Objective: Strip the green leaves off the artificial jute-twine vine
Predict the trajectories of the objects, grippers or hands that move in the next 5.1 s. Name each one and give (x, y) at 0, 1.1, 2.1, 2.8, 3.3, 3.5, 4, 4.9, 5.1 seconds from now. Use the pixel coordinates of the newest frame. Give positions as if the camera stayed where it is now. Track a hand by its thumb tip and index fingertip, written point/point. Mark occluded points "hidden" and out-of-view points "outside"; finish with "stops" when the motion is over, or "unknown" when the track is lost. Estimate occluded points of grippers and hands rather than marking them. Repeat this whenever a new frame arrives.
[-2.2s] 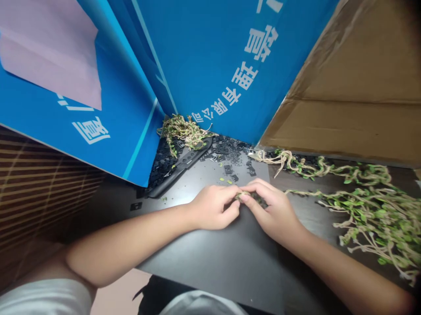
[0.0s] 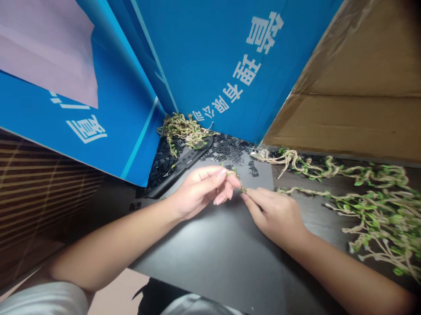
jute-twine vine strand with green leaves: (283, 191) (296, 192) (287, 193) (287, 193) (288, 192) (288, 192) (300, 191) stops
left hand: (232, 173)/(236, 188) (245, 210)/(233, 215) (241, 202)/(239, 200) (238, 206)/(235, 209) (240, 202)/(235, 203) (239, 201)/(231, 203) (235, 197)/(235, 193) (252, 206)/(241, 209) (250, 198)/(237, 202)
right hand: (245, 197)/(247, 201) (253, 198)/(243, 186) (247, 202)/(244, 204) (247, 202)/(244, 201) (247, 200)/(240, 199) (246, 202)/(238, 199) (249, 201)/(250, 199) (248, 202)/(247, 204) (249, 202)/(247, 199)

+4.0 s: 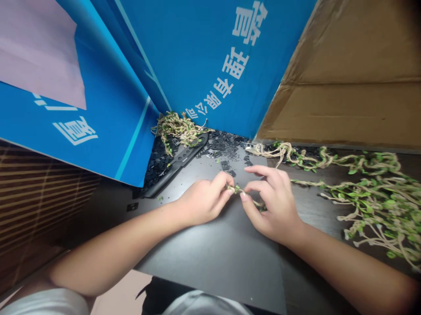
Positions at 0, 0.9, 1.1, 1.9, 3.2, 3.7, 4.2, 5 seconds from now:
jute-twine vine strand with green leaves: (293, 182) (293, 181) (295, 181) (289, 185) (289, 185) (287, 185) (286, 184) (282, 182)
left hand: (231, 192)/(231, 189) (246, 200)/(236, 204) (244, 192)/(232, 197) (230, 198)/(229, 195) (231, 201)/(225, 200) (230, 195)/(225, 195) stops
right hand: (245, 195)/(245, 194) (244, 196)/(243, 199) (244, 196)/(242, 193) (243, 203)/(243, 205) (245, 200)/(247, 203) (240, 194)/(238, 195) stops

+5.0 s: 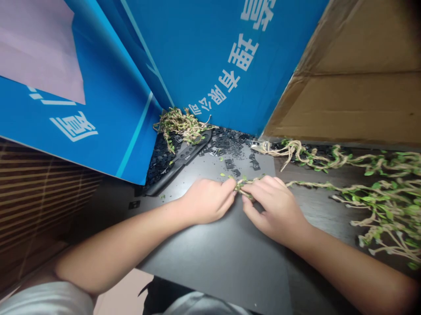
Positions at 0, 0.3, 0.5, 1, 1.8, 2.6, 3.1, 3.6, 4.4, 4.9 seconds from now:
jute-twine vine strand with green leaves: (291, 183) (290, 182) (289, 183) (288, 181) (284, 180) (281, 181) (276, 180) (270, 178) (267, 177) (266, 176)

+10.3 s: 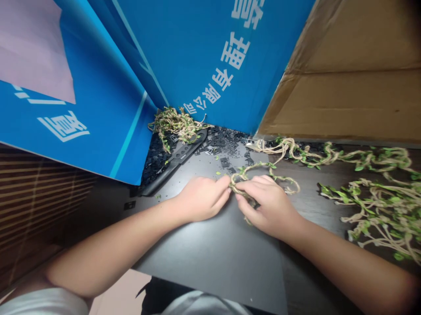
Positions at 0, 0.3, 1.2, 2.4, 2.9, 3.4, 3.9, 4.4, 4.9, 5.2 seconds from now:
jute-twine vine strand with green leaves: (250, 168) (249, 170) (237, 180) (237, 193) (312, 173) (277, 179) (276, 171) (278, 170) (279, 170) (281, 168)
left hand: (229, 191)/(224, 190) (229, 191)/(224, 190) (230, 192)/(224, 191) (215, 166)/(212, 180) (200, 154)/(200, 168) (227, 186)/(227, 186) (228, 202)/(230, 194) (226, 188)/(231, 186) (225, 187)/(230, 186) (224, 184)/(230, 182)
right hand: (239, 196)/(236, 196) (243, 195)/(235, 194) (237, 194)/(237, 196) (254, 208)/(259, 218) unknown

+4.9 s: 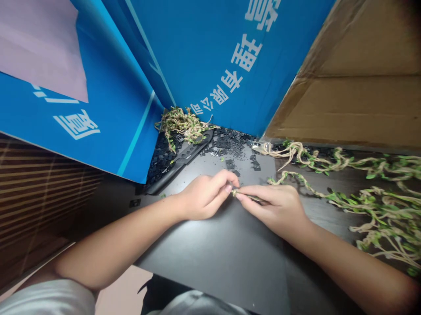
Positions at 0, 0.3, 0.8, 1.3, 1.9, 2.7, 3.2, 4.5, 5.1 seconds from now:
jute-twine vine strand with green leaves: (287, 174) (289, 173) (288, 172) (288, 173) (288, 172) (287, 173) (286, 173) (287, 184) (289, 185)
left hand: (230, 189)/(235, 188) (230, 186)/(235, 185) (228, 184)/(234, 182) (227, 183)/(232, 180) (232, 208)/(247, 188) (233, 197)/(233, 200) (229, 193)/(232, 196) (239, 185)/(248, 186) (236, 195)/(238, 196)

